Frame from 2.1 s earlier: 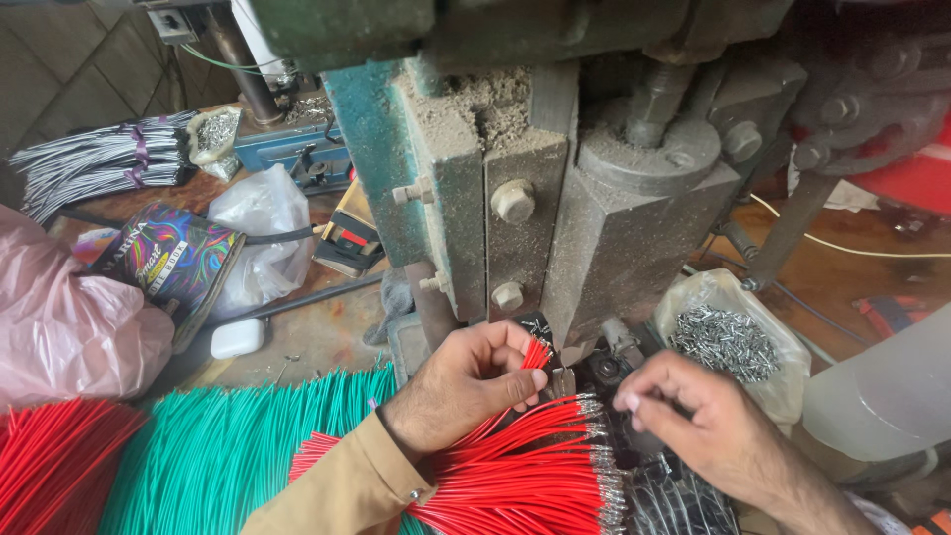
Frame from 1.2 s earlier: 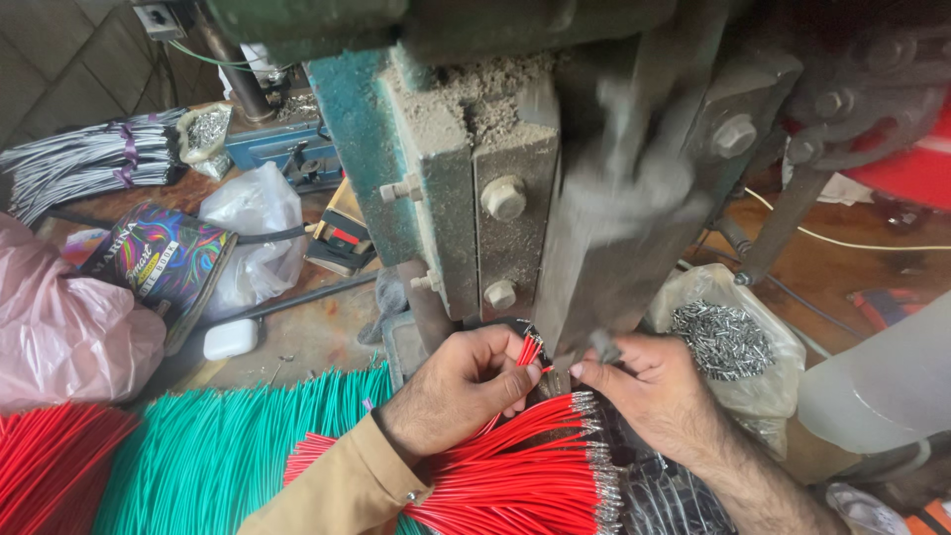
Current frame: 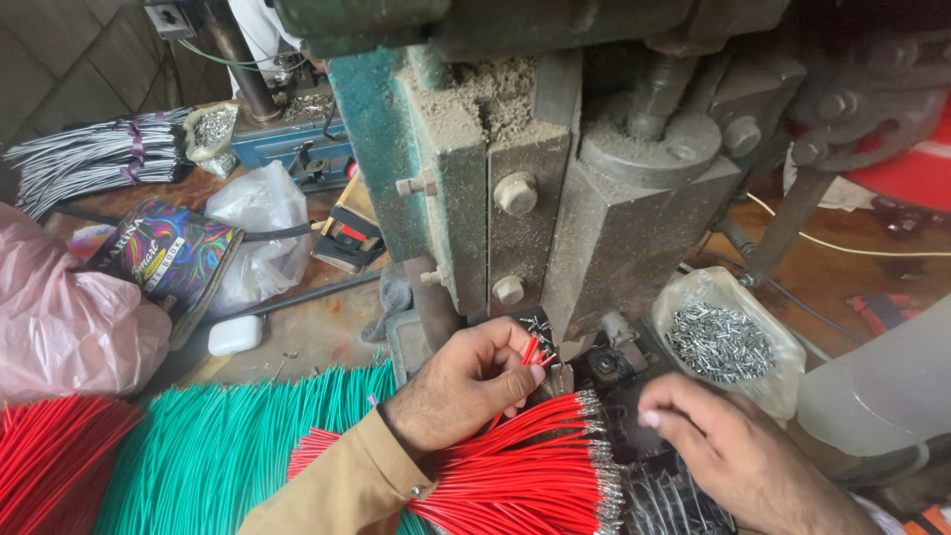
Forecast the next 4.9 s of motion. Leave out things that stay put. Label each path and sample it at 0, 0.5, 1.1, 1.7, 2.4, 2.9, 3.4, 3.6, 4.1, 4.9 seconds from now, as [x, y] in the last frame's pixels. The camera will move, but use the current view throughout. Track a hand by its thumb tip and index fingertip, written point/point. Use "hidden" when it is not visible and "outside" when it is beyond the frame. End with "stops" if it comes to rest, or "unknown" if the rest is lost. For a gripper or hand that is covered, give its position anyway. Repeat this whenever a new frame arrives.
small metal terminal: hidden hidden hidden hidden hidden [574, 362] [567, 367] [563, 366] [586, 385] hidden
left hand: [540, 375]/[536, 372] [537, 367]/[534, 375] [539, 369]/[536, 377] [550, 421]/[541, 407] [548, 407]/[551, 407] [540, 376]/[536, 374] stops
right hand: [650, 421]/[652, 407] [588, 365]/[581, 365] [587, 375]/[577, 368] [698, 360]/[690, 346] [656, 420]/[635, 401] [594, 371]/[582, 364] [584, 369]/[584, 371] [586, 375]/[576, 371] [652, 408]/[654, 396] [585, 370]/[579, 368]

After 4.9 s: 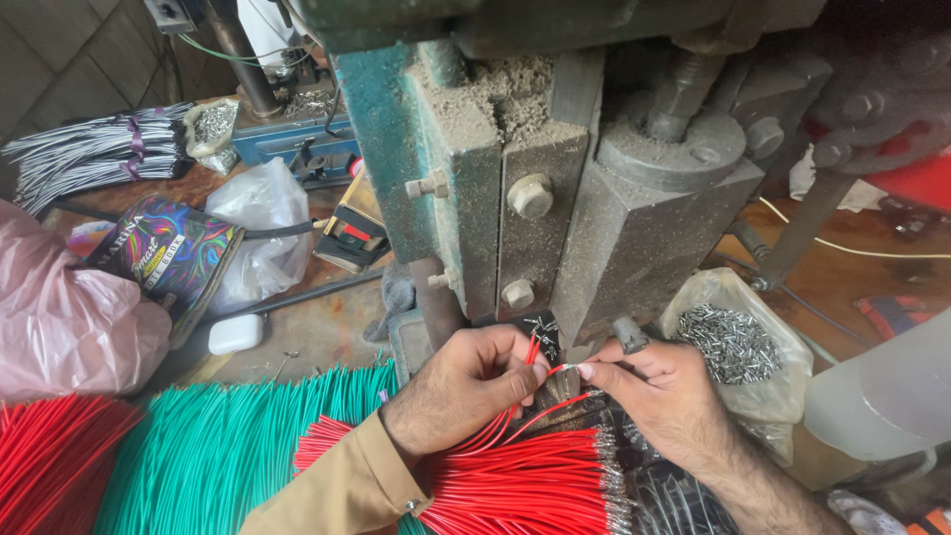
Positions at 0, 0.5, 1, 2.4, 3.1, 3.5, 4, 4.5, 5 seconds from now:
left hand: [541, 373]/[542, 381] [541, 374]/[539, 381] [547, 385]/[543, 377] [544, 374]/[540, 380] [543, 374]/[546, 362] [544, 373]/[542, 380] [542, 375]/[538, 384] [550, 418]/[542, 408] [393, 511]/[422, 437]
right hand: [590, 372]/[584, 369] [589, 370]/[585, 368] [661, 417]/[655, 401] [591, 376]/[580, 371] [653, 386]/[639, 366] [599, 369]/[593, 363] [591, 368]/[587, 368] [705, 421]/[691, 405] [722, 464]/[718, 444]

